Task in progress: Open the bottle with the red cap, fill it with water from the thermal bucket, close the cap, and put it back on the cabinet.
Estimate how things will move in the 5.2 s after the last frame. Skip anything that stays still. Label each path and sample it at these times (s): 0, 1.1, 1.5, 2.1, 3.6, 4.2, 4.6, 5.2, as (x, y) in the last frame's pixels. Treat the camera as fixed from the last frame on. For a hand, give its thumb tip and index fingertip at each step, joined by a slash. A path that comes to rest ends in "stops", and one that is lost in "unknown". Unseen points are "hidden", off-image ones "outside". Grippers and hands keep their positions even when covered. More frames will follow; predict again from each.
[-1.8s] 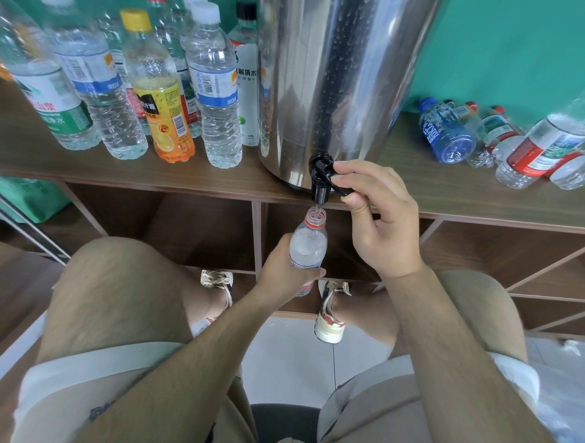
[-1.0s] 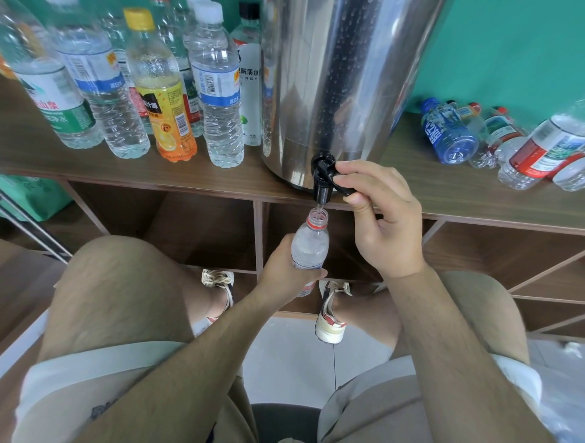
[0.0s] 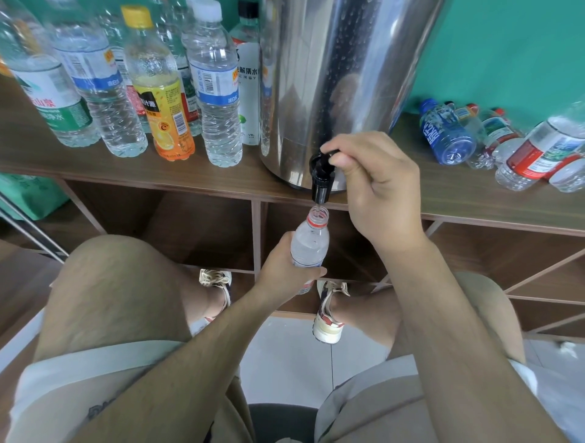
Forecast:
clear water bottle with red label: (309, 247) (306, 247) (310, 251) (321, 257) (473, 131) (431, 99) (419, 84) (419, 84)
red bottle cap: hidden (371, 200) (338, 220) (356, 230) (513, 67) (460, 30) (445, 19) (445, 19)
left hand: (325, 268)/(306, 237) (321, 269)/(304, 238) (320, 274)/(306, 243) (323, 282)/(317, 245) (464, 159)/(474, 112) (406, 164)/(402, 126) (399, 153)/(400, 120) (518, 184)/(526, 159)
right hand: (344, 153)/(330, 150) (364, 210)/(370, 191) (332, 231)/(332, 211) (341, 224)/(350, 226) (449, 134)/(480, 106) (404, 149)/(426, 127) (407, 146)/(412, 123) (521, 177)/(553, 178)

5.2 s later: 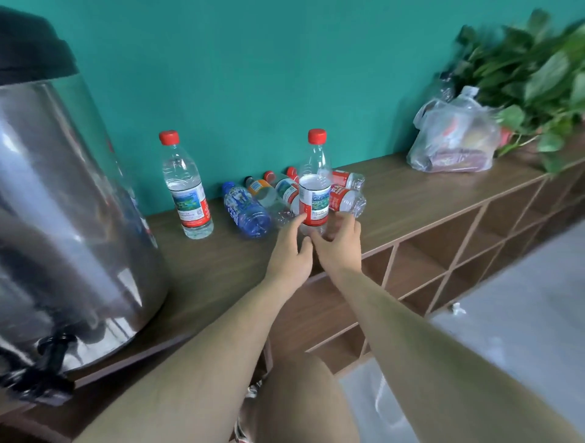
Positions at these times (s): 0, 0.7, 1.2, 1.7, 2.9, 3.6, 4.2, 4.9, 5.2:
clear water bottle with red label: (314, 187) (294, 220) (116, 365) outside outside (119, 430) (124, 422) stops
red bottle cap: (317, 136) (293, 147) (27, 273) hidden (174, 309) (172, 316) hidden hidden hidden
black tap lever of the thermal bucket: (11, 367) (11, 367) (11, 367) (11, 367) (11, 367) (11, 367) (14, 353) (39, 388) (56, 373)
left hand: (307, 237)/(304, 214) (312, 257)/(282, 226) (135, 422)/(102, 364) outside outside/(106, 436) (150, 442)/(107, 411) (149, 439)/(113, 407) (150, 437)/(120, 394) (152, 432)/(112, 402)
right hand: (308, 229)/(332, 218) (291, 275)/(305, 248) (143, 366)/(152, 352) (52, 353)/(149, 393) (160, 313)/(176, 299) (172, 306)/(191, 285) (2, 369)/outside (10, 424)/(21, 389) (63, 372)/(45, 369)

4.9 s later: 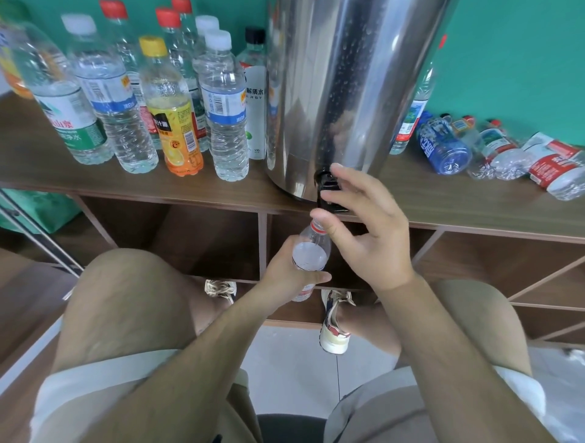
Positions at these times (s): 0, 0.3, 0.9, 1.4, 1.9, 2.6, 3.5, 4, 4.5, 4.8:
right hand: (321, 208)/(325, 191) (353, 193)/(338, 186) stops

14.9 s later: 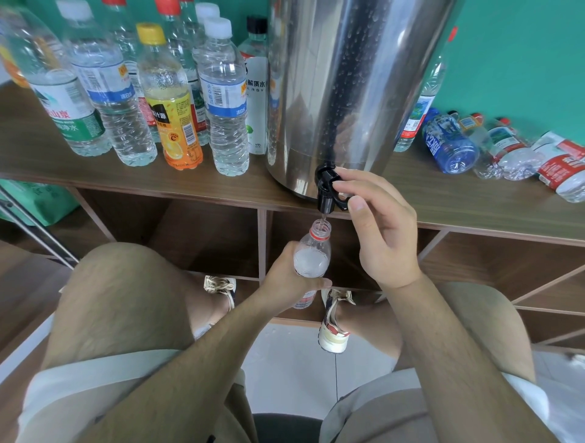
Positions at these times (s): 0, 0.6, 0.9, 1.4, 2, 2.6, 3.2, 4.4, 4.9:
right hand: (355, 192)/(336, 184) (354, 192)/(336, 185) (354, 192)/(336, 185) (353, 193)/(335, 185) (348, 204)/(331, 189) (349, 202)/(330, 186) (348, 203)/(332, 187) (349, 202)/(332, 186) (350, 197)/(333, 185)

